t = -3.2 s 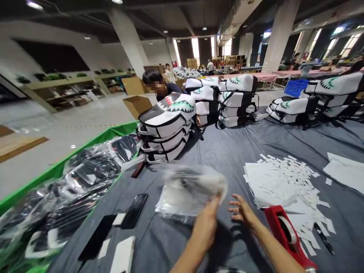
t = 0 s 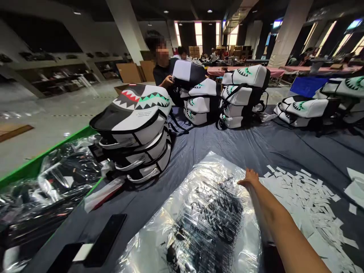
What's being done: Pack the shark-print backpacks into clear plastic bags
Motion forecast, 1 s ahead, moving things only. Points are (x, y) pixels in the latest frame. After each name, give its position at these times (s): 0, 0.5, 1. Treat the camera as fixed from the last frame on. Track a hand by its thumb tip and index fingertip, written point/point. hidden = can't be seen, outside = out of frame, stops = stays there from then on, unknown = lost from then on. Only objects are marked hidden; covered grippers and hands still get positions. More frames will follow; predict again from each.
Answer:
stack of clear plastic bags with black print: (199, 224) (216, 220) (267, 181)
right hand: (240, 183)/(244, 171) (251, 168)/(248, 167) (282, 131)/(282, 124)

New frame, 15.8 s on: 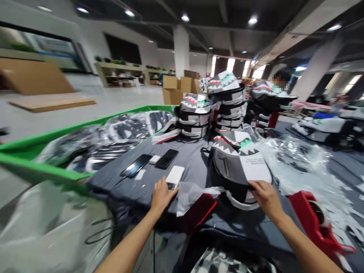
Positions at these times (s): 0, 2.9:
right hand: (253, 190)/(248, 184) outside/(357, 231)

